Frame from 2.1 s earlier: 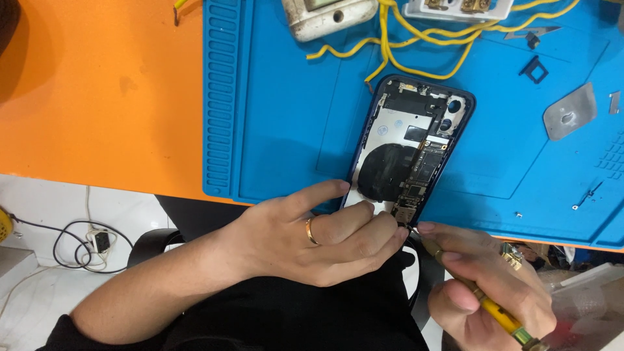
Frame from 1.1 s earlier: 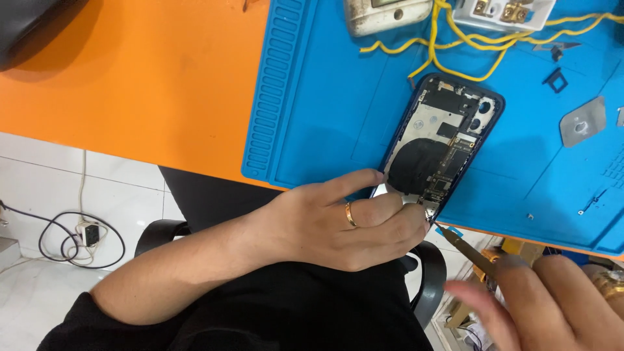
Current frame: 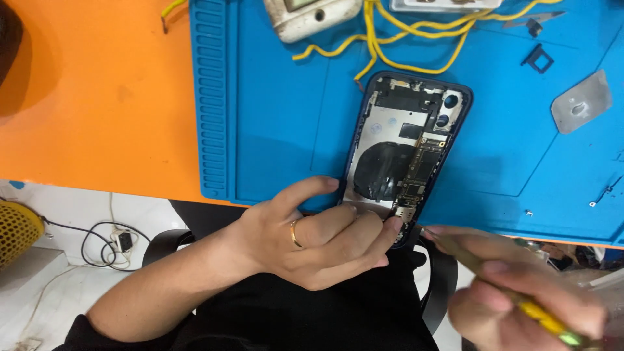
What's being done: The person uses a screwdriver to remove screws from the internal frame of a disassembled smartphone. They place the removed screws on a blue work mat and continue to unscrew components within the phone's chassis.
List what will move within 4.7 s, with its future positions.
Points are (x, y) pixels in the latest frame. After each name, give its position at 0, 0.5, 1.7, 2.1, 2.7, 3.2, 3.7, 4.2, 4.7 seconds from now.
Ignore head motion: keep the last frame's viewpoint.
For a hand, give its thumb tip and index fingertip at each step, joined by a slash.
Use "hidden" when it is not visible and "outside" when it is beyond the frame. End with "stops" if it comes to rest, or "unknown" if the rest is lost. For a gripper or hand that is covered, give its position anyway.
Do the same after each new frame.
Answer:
yellow and brass precision screwdriver: (502, 288) (471, 287) (424, 228) (578, 264) hidden hidden outside (554, 220) (422, 290)
left hand: (391, 256)/(400, 217) (385, 247)/(394, 218) (346, 248)/(354, 222) (345, 247)/(358, 225) (372, 260)/(380, 222) (360, 284)/(373, 239) (364, 288)/(373, 250) (374, 298)/(375, 267) (363, 285)/(365, 279)
right hand: (485, 288)/(498, 255) (432, 274)/(450, 255) (453, 303)/(421, 242) (598, 263)/(578, 246) (491, 238)/(470, 176) (591, 253)/(575, 213) outside (519, 263)/(492, 271) (373, 282)/(384, 277)

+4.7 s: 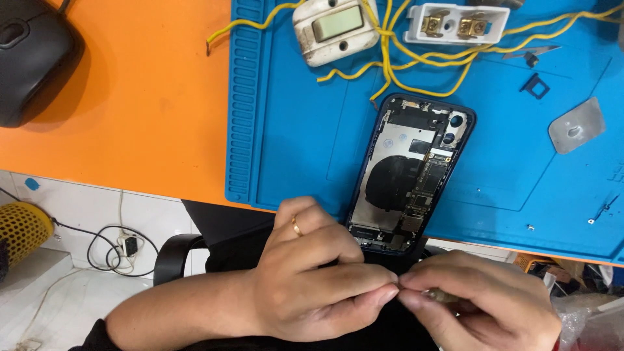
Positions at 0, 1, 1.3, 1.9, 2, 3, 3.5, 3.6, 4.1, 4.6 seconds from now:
yellow and brass precision screwdriver: (444, 294) (486, 251) (450, 251) (433, 258) (437, 258) (430, 271) (586, 295) (610, 326) (548, 284) (526, 312)
left hand: (390, 284)/(391, 279) (388, 255)/(392, 216) (389, 258)/(391, 213) (389, 253)/(387, 217) (389, 257)/(385, 216) (393, 273)/(391, 217) (384, 279)/(385, 233) (385, 280)/(386, 235) (385, 267)/(386, 240) (423, 294)/(427, 272)
right hand: (395, 285)/(406, 281) (441, 234)/(441, 222) (434, 240)/(430, 229) (429, 261)/(428, 231) (430, 264)/(428, 233) (428, 246)/(422, 222) (583, 324)/(604, 303) (568, 324)/(611, 276) (521, 251)/(536, 249) (534, 324)/(513, 292)

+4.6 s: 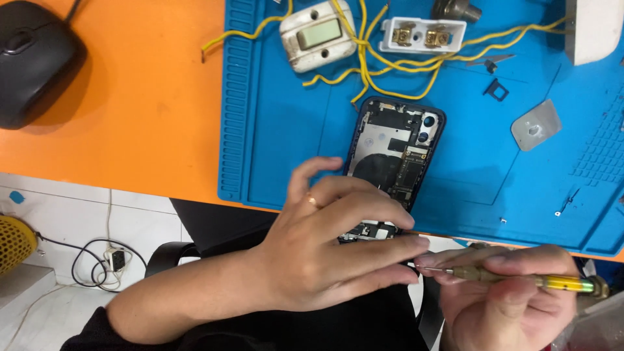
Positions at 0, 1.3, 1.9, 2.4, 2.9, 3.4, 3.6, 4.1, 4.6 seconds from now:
yellow and brass precision screwdriver: (512, 279) (504, 299) (436, 269) (428, 264) (440, 287) (437, 292) (428, 291) (457, 302) (447, 301)
left hand: (417, 267)/(420, 243) (387, 258)/(372, 209) (361, 254)/(347, 186) (356, 255)/(338, 183) (320, 235)/(330, 240) (338, 232)/(341, 226) (338, 228)/(341, 227) (337, 236)/(342, 246) (335, 242)/(345, 250)
right hand: (518, 285)/(500, 265) (485, 283)/(488, 265) (399, 246)/(416, 232) (399, 244)/(415, 233) (465, 324)/(448, 283) (455, 328)/(446, 287) (439, 310)/(444, 282) (461, 293)/(422, 266) (458, 335)/(448, 295)

